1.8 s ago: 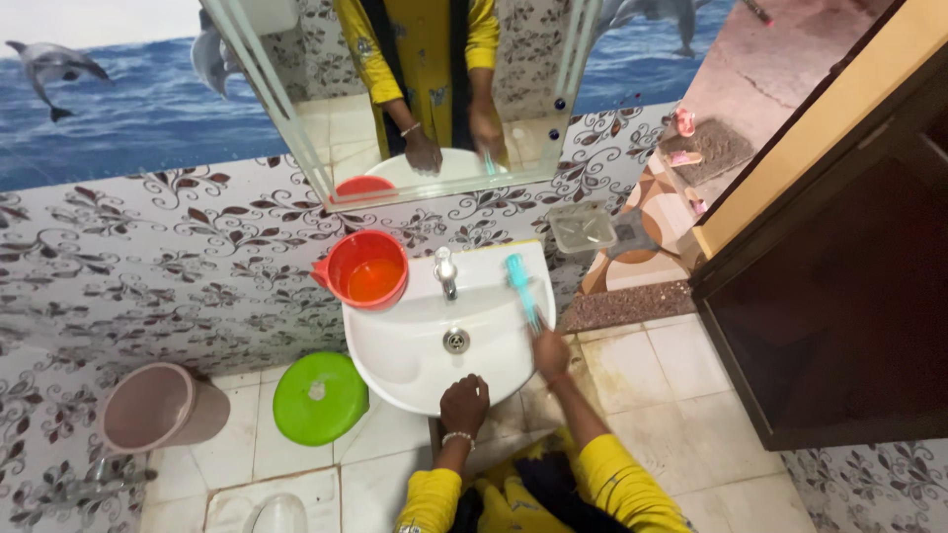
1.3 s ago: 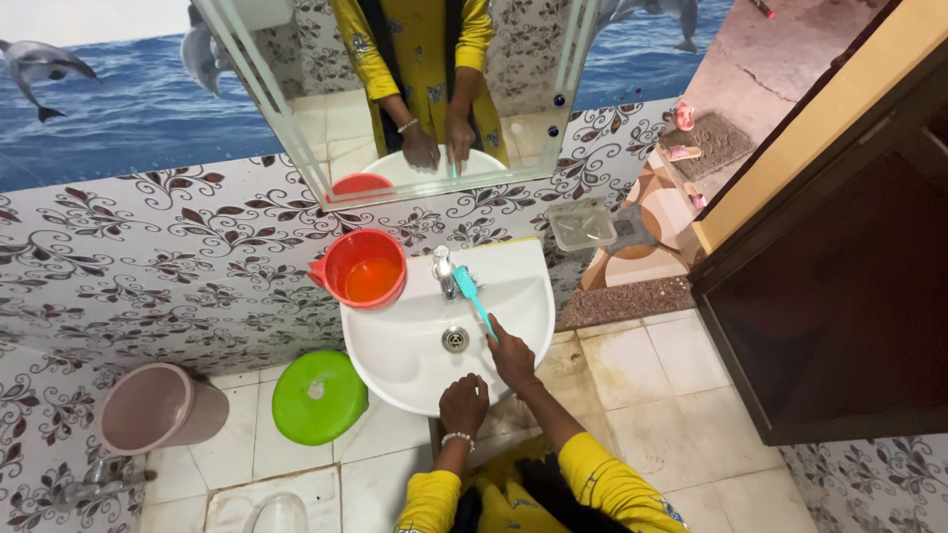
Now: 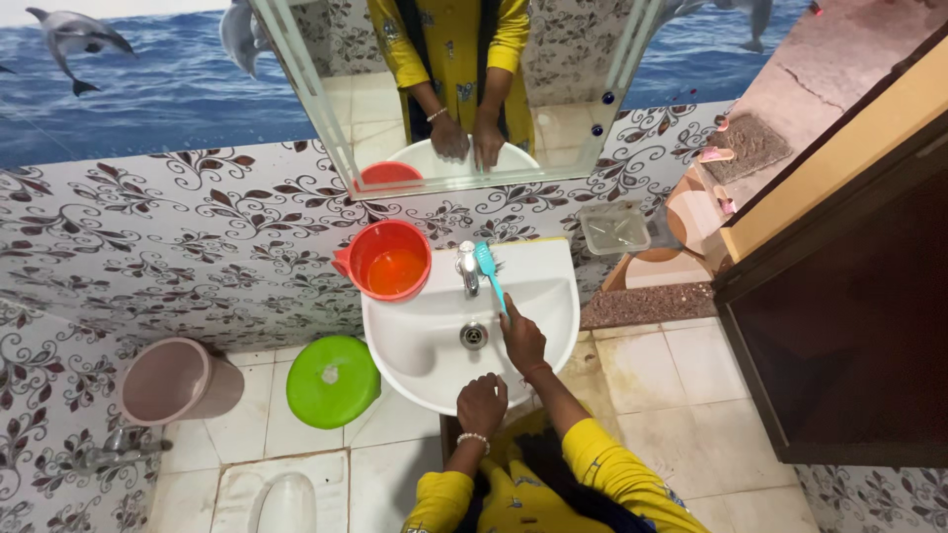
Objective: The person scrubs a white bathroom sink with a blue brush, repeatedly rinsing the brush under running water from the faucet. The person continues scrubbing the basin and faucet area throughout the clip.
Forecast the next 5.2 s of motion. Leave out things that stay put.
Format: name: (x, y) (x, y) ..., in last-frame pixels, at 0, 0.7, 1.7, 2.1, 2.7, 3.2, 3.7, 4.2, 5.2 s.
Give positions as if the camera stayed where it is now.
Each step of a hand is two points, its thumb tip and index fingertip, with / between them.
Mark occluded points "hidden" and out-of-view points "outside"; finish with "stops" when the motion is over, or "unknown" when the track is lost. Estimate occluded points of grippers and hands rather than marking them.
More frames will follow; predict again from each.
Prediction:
turquoise scrub brush: (493, 278) (495, 276) (543, 287) (529, 292) (553, 295) (577, 289) (532, 282) (494, 283) (581, 268)
right hand: (505, 317)/(511, 293) (510, 313)/(514, 291) (547, 327)/(555, 304) (537, 335)/(546, 312) (555, 340)/(564, 316) (576, 328)/(584, 310) (536, 322)/(544, 299) (508, 326)/(514, 301) (578, 303)/(586, 285)

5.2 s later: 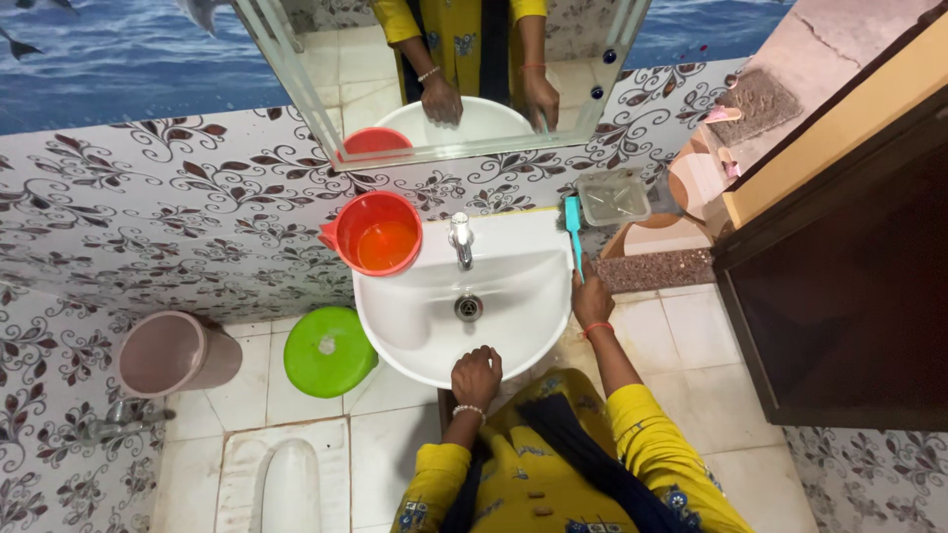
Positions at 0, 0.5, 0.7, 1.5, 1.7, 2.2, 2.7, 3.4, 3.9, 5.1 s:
turquoise scrub brush: (575, 235) (511, 254) (564, 250) (540, 260) (514, 265) (505, 264) (536, 248) (531, 231) (552, 232) (500, 282)
right hand: (571, 272)/(580, 253) (521, 294)/(529, 269) (562, 290)/(572, 267) (544, 299)/(554, 276) (523, 302)/(530, 279) (519, 303)/(524, 278) (541, 287)/(548, 265) (532, 271)/(541, 249) (553, 268)/(561, 246) (514, 325)/(519, 302)

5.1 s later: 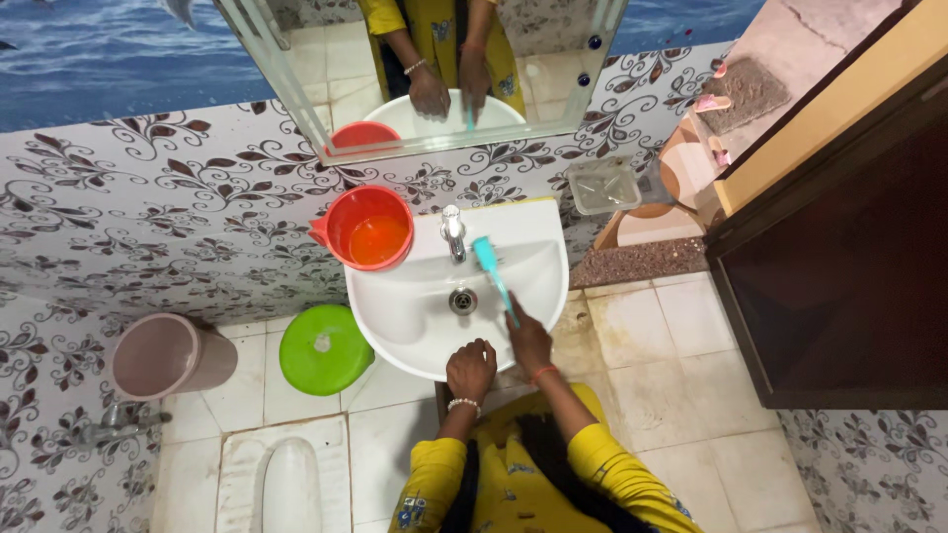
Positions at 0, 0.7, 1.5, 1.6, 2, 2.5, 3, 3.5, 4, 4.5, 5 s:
turquoise scrub brush: (493, 272) (492, 271) (520, 240) (555, 230) (486, 240) (552, 225) (537, 245) (487, 262) (499, 266) (551, 260) (543, 259)
right hand: (509, 314)/(513, 291) (511, 309)/(514, 286) (527, 278)/(534, 257) (556, 269)/(564, 249) (500, 277)/(507, 253) (550, 264)/(558, 242) (539, 286)/(547, 262) (504, 303)/(508, 278) (513, 307)/(518, 282) (552, 300)/(559, 278) (542, 299)/(550, 277)

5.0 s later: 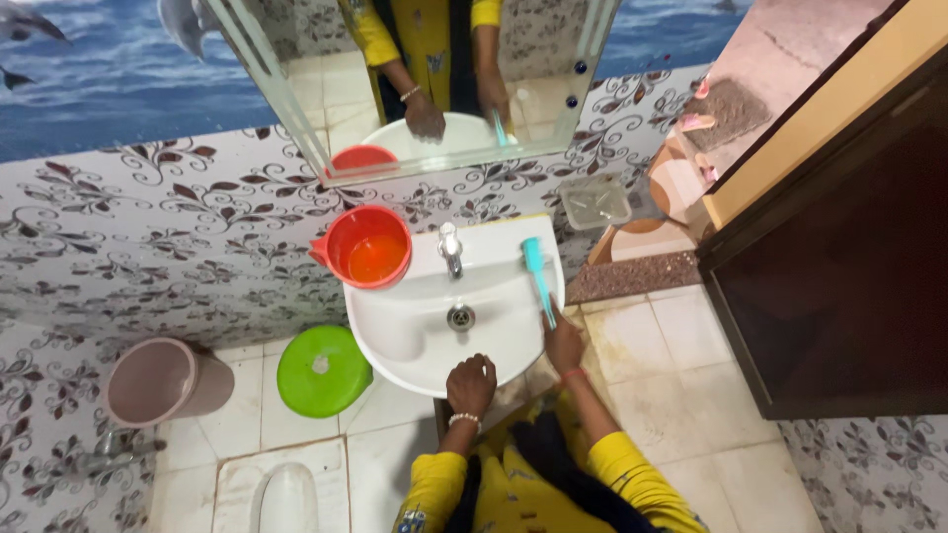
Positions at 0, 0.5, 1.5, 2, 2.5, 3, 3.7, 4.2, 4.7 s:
turquoise scrub brush: (539, 275) (482, 287) (547, 243) (528, 249) (486, 264) (482, 275) (486, 292) (547, 269) (548, 254)
right hand: (539, 315)/(546, 293) (497, 323)/(501, 301) (548, 282)/(556, 262) (529, 288)/(536, 267) (500, 305)/(505, 281) (499, 317)/(504, 294) (500, 331)/(503, 307) (551, 306)/(557, 286) (545, 293)/(552, 275)

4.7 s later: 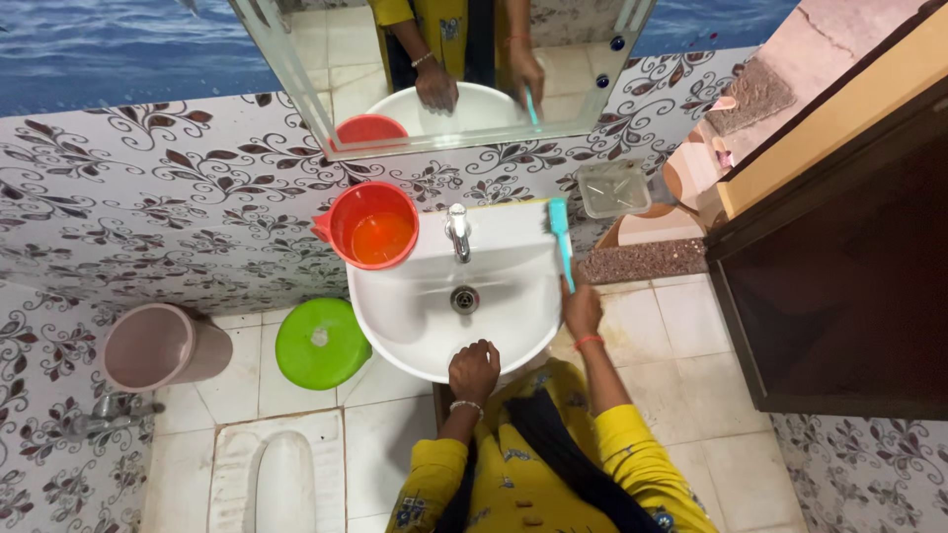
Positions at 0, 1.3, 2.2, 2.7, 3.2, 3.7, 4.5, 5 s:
turquoise scrub brush: (563, 238) (541, 232) (547, 243) (565, 257) (487, 265) (571, 268) (582, 330) (583, 296)
right hand: (557, 279)/(566, 260) (539, 272)/(548, 251) (543, 284)/(553, 263) (558, 299)/(566, 278) (497, 307)/(501, 284) (575, 309)/(583, 287) (589, 370)/(596, 345) (589, 344)/(597, 315)

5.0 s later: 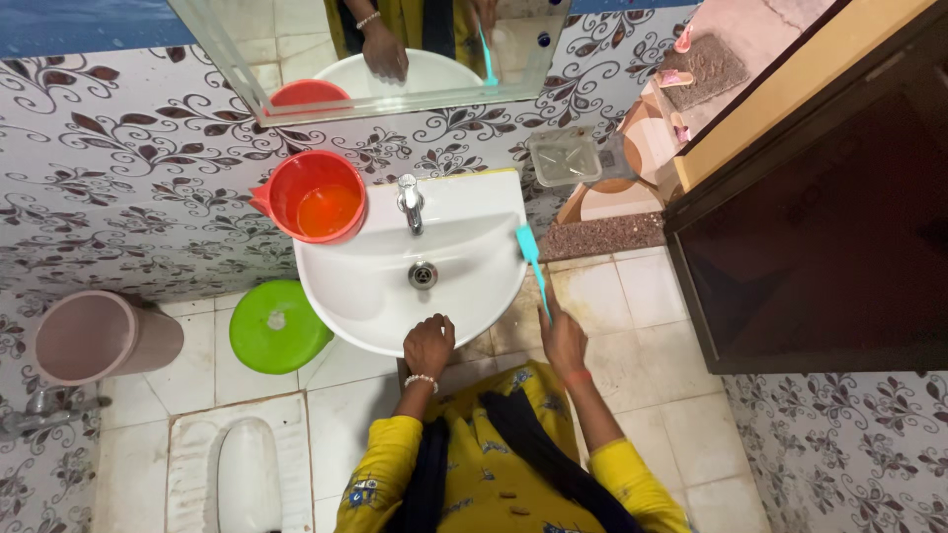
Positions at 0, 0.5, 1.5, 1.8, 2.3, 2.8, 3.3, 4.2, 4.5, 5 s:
turquoise scrub brush: (535, 266) (537, 268) (537, 243) (541, 276) (533, 216) (524, 234) (493, 232) (502, 202) (441, 218) (501, 232)
left hand: (446, 318)/(440, 330) (445, 318)/(440, 329) (429, 316)/(425, 323) (430, 315)/(425, 323) (431, 316)/(426, 324) (428, 317)/(424, 325) stops
right hand: (542, 314)/(550, 285) (542, 311)/(550, 286) (543, 286)/(549, 264) (548, 319)/(554, 297) (533, 258)/(541, 241) (523, 275)/(532, 253) (496, 271)/(503, 253) (499, 243)/(510, 222) (452, 261)/(459, 237) (502, 276)/(512, 253)

